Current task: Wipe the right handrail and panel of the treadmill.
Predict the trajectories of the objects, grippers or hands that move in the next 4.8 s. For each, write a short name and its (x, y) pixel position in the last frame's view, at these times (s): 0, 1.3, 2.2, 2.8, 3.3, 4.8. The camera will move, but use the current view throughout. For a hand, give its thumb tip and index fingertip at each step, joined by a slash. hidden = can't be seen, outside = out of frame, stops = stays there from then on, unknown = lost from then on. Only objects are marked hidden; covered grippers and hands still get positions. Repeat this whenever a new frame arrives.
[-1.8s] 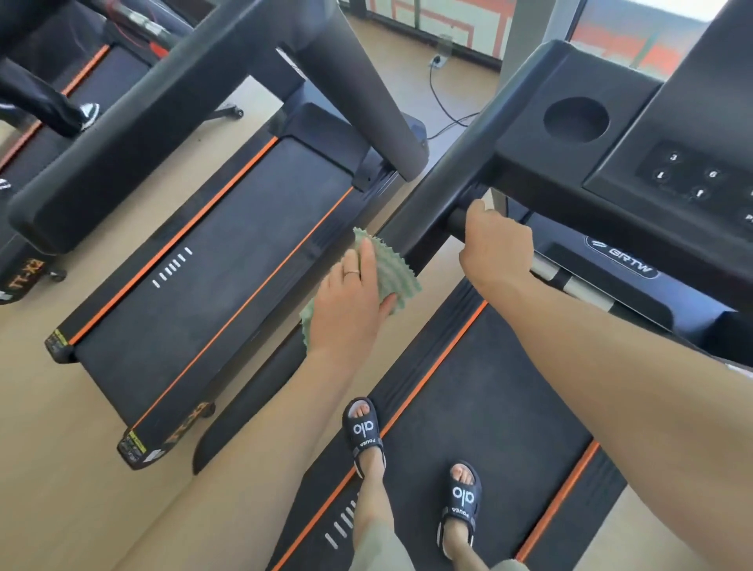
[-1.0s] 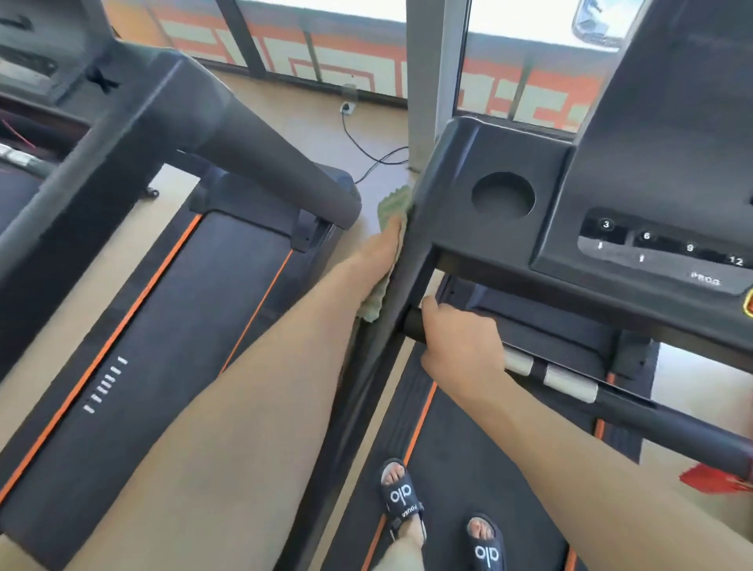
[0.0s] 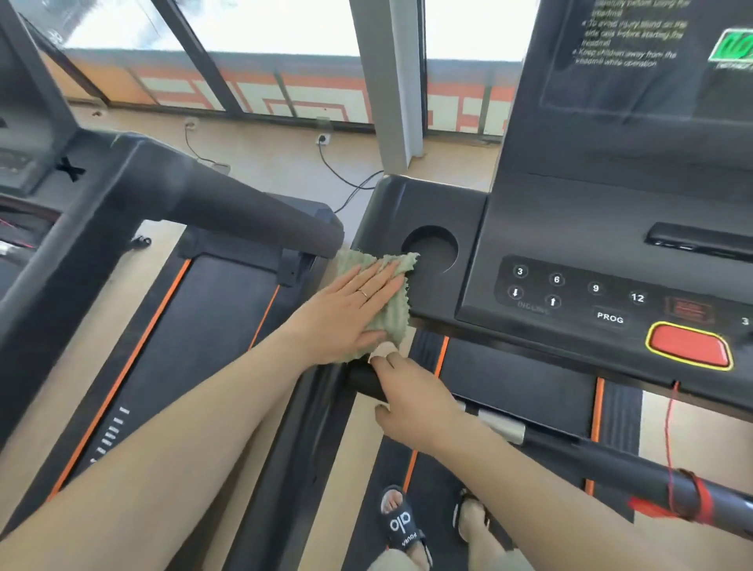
green cleaning cloth: (376, 294) (388, 261) (387, 228) (398, 192) (407, 199) (435, 259)
left hand: (386, 329)/(394, 274) (413, 315)/(433, 257) (406, 241)/(380, 203) (398, 208)/(390, 173) (436, 218)/(437, 176) (474, 242)/(481, 261)
right hand: (383, 400)/(375, 372) (437, 258)/(444, 230) (429, 212)/(441, 194) (431, 206)/(437, 193) (435, 230)/(434, 217) (418, 412)/(430, 401)

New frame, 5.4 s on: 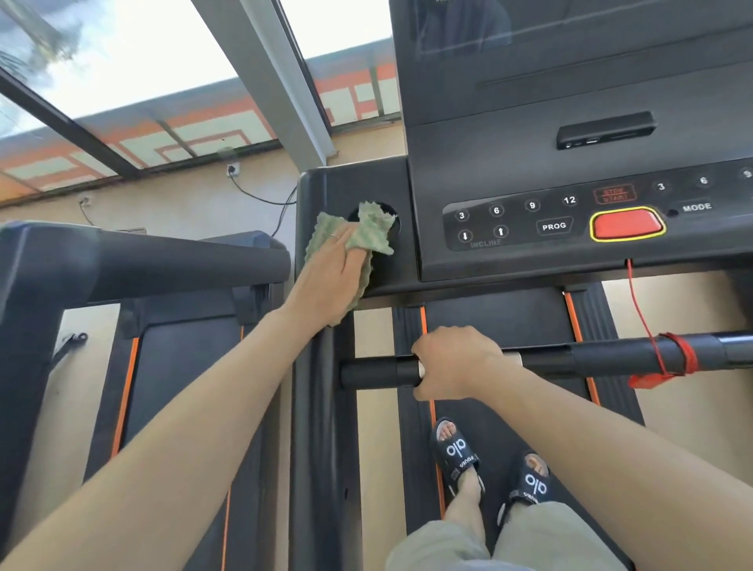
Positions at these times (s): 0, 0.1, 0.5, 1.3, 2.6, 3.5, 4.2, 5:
green cleaning cloth: (349, 245) (361, 209) (385, 185) (372, 300) (413, 282) (419, 376) (431, 366) (450, 356)
left hand: (355, 239)/(373, 247) (337, 192)/(348, 181) (396, 169)/(389, 139) (363, 300)/(380, 281) (386, 267)/(418, 262) (454, 413)/(431, 340) (442, 387)/(413, 363) (482, 371)/(477, 361)
right hand: (422, 388)/(431, 372) (421, 387)/(428, 372) (422, 385)/(430, 373) (425, 384)/(431, 369) (484, 387)/(487, 372) (485, 386)/(485, 361) (524, 385)/(508, 354) (573, 365)/(563, 345)

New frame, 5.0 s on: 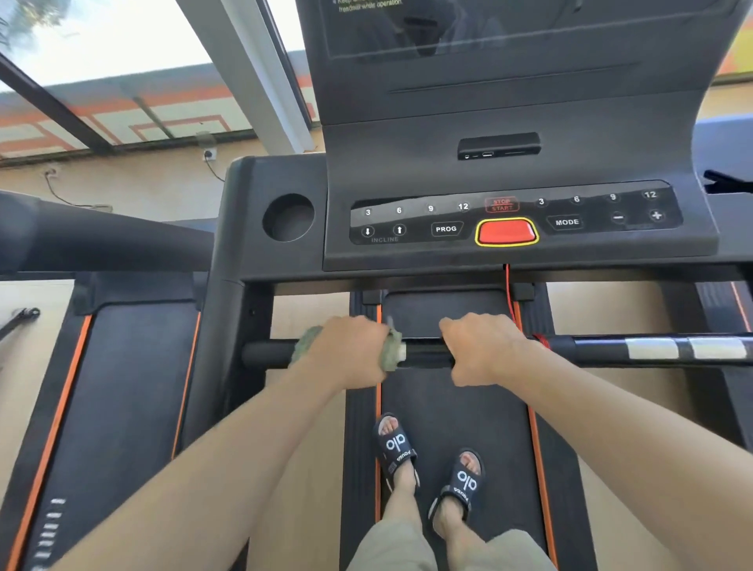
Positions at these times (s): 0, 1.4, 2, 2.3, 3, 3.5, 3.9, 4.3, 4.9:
green cleaning cloth: (353, 346) (419, 353) (410, 347) (453, 343) (478, 357) (504, 354) (486, 360) (480, 359) (492, 347)
left hand: (380, 362)/(378, 352) (408, 375)/(406, 363) (419, 359)/(436, 334) (454, 372)/(451, 354) (489, 353)/(477, 344) (505, 355)/(497, 335) (507, 373)/(504, 365) (513, 390)/(501, 375) (501, 346)/(494, 332)
right hand: (460, 361)/(453, 342) (463, 362)/(464, 354) (546, 378)/(527, 310) (541, 361)/(535, 340) (538, 359)/(539, 343) (544, 357)/(540, 346) (540, 358)/(533, 345) (540, 358)/(534, 345) (547, 367)/(541, 340)

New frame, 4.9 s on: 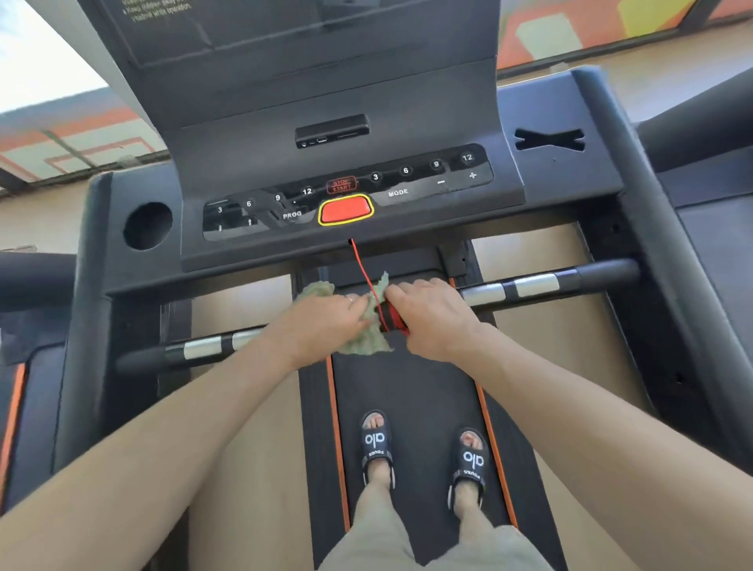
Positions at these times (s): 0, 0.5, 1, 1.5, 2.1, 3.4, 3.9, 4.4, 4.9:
green cleaning cloth: (356, 320) (427, 314) (423, 300) (484, 298) (459, 299) (505, 281) (549, 273) (569, 275) (590, 278)
left hand: (360, 317)/(360, 306) (451, 274)/(439, 285) (466, 317)/(440, 294) (518, 343)/(521, 271) (480, 316)/(485, 286) (568, 291)/(564, 278) (560, 287)/(562, 266) (609, 289)/(609, 274) (593, 301)/(575, 259)
right hand: (406, 329)/(398, 305) (511, 328)/(488, 256) (580, 312)/(554, 252) (592, 295)/(579, 269) (592, 300)/(578, 271) (613, 291)/(584, 222) (652, 296)/(617, 218) (650, 295)/(622, 212) (657, 294)/(621, 211)

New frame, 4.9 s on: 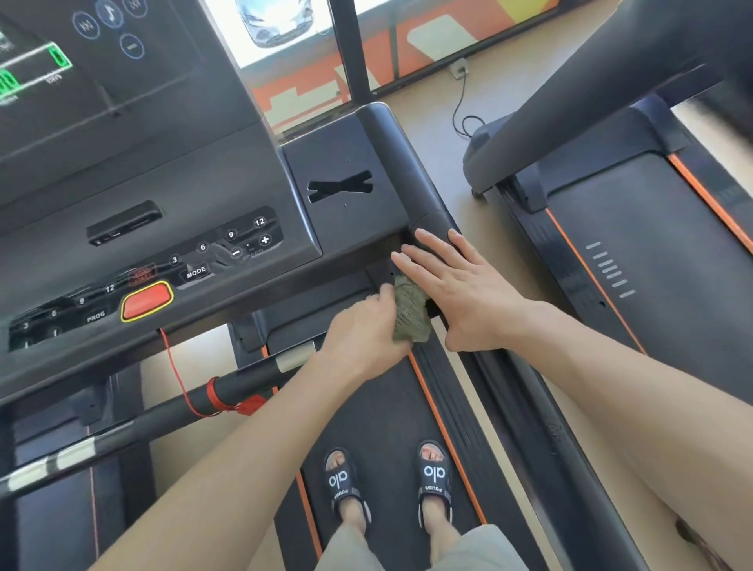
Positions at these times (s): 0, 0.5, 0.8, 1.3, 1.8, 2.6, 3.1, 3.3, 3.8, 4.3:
green cleaning cloth: (406, 311) (409, 332) (402, 319) (391, 296) (372, 274) (351, 155) (356, 130) (365, 144) (330, 158) (340, 168)
left hand: (410, 335)/(391, 294) (443, 330)/(440, 310) (421, 316)/(413, 307) (374, 285)/(382, 267) (370, 276)/(383, 272) (391, 203)/(368, 164) (397, 196)/(379, 152) (386, 201)/(379, 157) (377, 219)/(345, 181) (388, 215)/(361, 187)
right hand: (453, 321)/(400, 249) (445, 319)/(399, 250) (449, 319)/(401, 250) (453, 319)/(402, 247) (392, 249)/(394, 253) (410, 183)/(427, 164) (414, 174)/(426, 159) (415, 172)/(424, 157) (416, 169)/(426, 158) (417, 175)/(428, 163)

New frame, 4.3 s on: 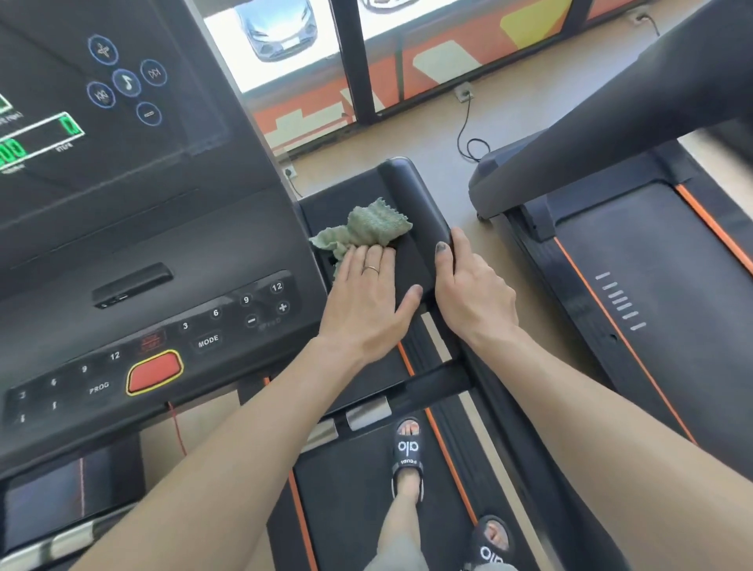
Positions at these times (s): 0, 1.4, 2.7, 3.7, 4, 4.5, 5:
green cleaning cloth: (361, 231) (428, 324) (427, 320) (441, 330) (526, 359) (543, 455) (492, 434)
left hand: (413, 284)/(382, 248) (382, 338)/(426, 323) (427, 355)/(440, 364) (452, 338)/(451, 336) (545, 425)/(532, 377) (578, 523)/(566, 481) (532, 451)/(487, 416)
right hand: (445, 244)/(454, 226) (453, 237)/(456, 223) (500, 250)/(468, 259) (522, 329)/(487, 326) (545, 339)/(501, 352) (576, 415)/(527, 432) (601, 472)/(559, 445)

